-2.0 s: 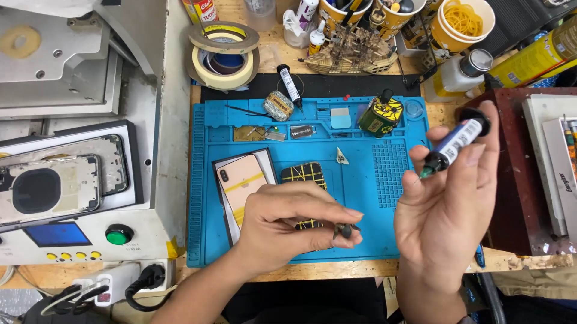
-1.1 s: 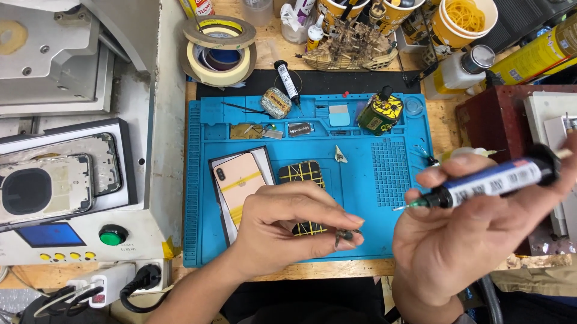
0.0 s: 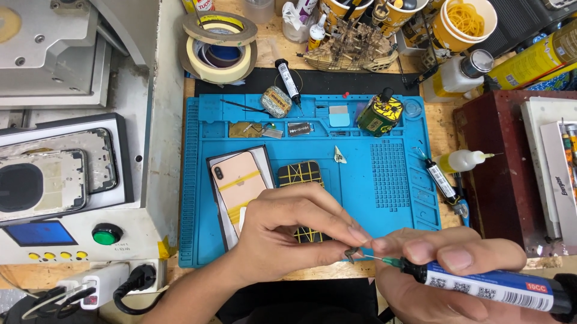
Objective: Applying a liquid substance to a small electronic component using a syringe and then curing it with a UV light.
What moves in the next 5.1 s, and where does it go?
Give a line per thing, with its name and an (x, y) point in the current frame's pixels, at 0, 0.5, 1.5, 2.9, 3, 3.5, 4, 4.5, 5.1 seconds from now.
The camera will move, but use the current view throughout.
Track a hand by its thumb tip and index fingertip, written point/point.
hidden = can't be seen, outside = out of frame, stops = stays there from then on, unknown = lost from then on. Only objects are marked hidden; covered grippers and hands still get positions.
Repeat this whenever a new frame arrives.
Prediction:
black syringe with blue and white label: (482, 284) (476, 285) (471, 286) stops
right hand: (410, 286)/(443, 252) (513, 296)/(448, 261) (497, 296)/(444, 262) (385, 287)/(433, 254) (382, 290)/(433, 255) (484, 294)/(439, 255) (376, 278)/(432, 251) stops

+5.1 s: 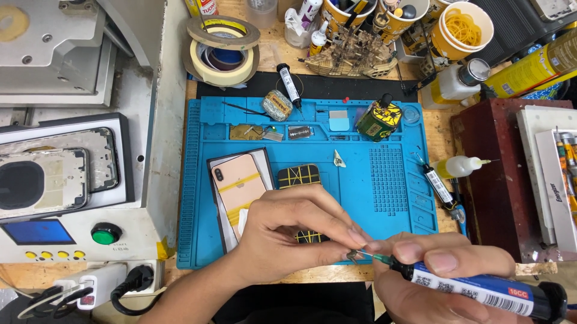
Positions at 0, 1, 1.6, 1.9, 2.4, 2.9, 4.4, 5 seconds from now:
black syringe with blue and white label: (467, 286) (466, 285) (464, 284) (464, 284) (464, 282) (499, 288) (473, 283) (469, 281)
left hand: (353, 253)/(354, 239) (354, 251)/(354, 235) (354, 249)/(355, 235) (355, 250)/(356, 235) (356, 250)/(357, 236) (361, 261)/(366, 238) (355, 255)/(357, 232) (354, 254)/(357, 232)
right hand: (376, 281)/(431, 250) (377, 289)/(430, 253) (369, 286)/(424, 248) (372, 285)/(417, 250) (366, 294)/(433, 250) (373, 271)/(387, 263) (377, 275)/(435, 250) (370, 265)/(434, 243)

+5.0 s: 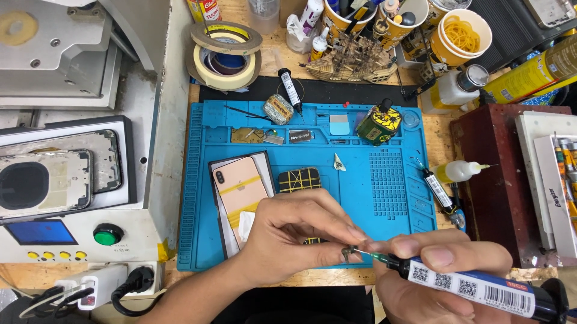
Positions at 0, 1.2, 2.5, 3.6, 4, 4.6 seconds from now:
right hand: (369, 268)/(431, 247) (370, 274)/(431, 247) (498, 294)/(438, 253) (378, 278)/(427, 251) (388, 274)/(429, 248) (378, 272)/(428, 247)

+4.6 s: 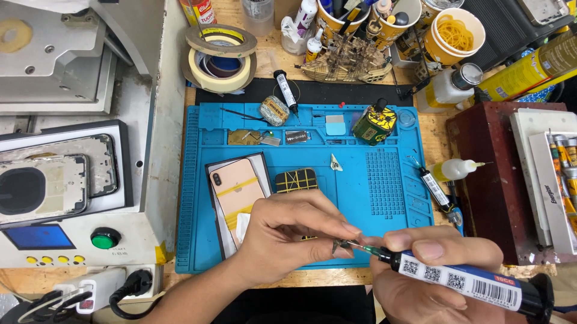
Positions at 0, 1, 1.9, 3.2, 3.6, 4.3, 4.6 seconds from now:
right hand: (373, 271)/(422, 246) (365, 272)/(425, 246) (347, 283)/(428, 243) (368, 282)/(420, 242) (358, 283)/(429, 243) (431, 272)/(432, 243) (443, 272)/(433, 244)

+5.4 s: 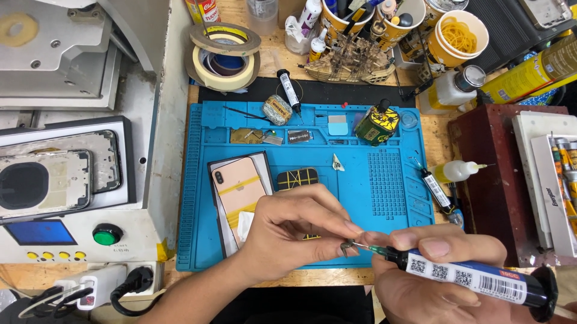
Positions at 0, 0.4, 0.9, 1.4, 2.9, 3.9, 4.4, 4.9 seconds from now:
right hand: (450, 269)/(433, 245) (370, 276)/(429, 242) (457, 276)/(432, 241) (452, 275)/(431, 241) (448, 274)/(431, 239) (461, 277)/(432, 237) stops

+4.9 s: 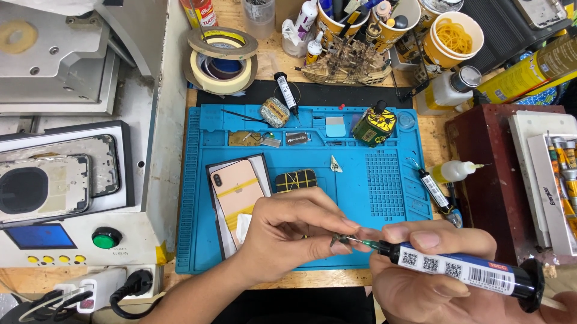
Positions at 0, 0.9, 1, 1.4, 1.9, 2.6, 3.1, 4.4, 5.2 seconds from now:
right hand: (456, 280)/(429, 237) (446, 272)/(427, 238) (455, 281)/(429, 238) (455, 281)/(427, 236) (450, 275)/(425, 234) (449, 273)/(426, 233) (456, 277)/(428, 235) stops

